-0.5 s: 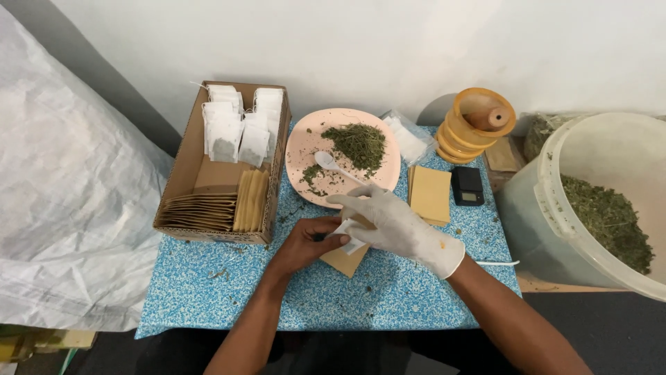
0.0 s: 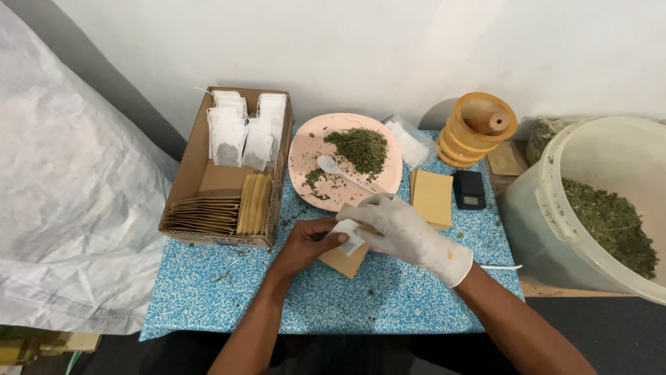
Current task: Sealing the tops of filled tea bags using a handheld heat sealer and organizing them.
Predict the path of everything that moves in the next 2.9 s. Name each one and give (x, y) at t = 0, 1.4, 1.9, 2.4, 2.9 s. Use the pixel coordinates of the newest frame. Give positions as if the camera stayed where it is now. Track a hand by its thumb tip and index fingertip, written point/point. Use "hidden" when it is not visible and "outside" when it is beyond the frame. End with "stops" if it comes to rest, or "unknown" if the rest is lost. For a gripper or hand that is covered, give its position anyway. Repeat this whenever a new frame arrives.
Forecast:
brown paper pouch: (346, 257) (356, 248) (347, 251) (352, 256) (359, 262)
small white handheld heat sealer: (349, 235) (377, 232) (367, 227) stops
left hand: (348, 236)/(353, 230) (359, 238)/(359, 228) (357, 223)/(355, 235) (362, 229)/(355, 234) (371, 231)/(358, 238)
right hand: (358, 230)/(336, 214) (364, 230)/(362, 230) (355, 238)/(360, 245) (366, 239)/(369, 239) (372, 242)/(381, 250)

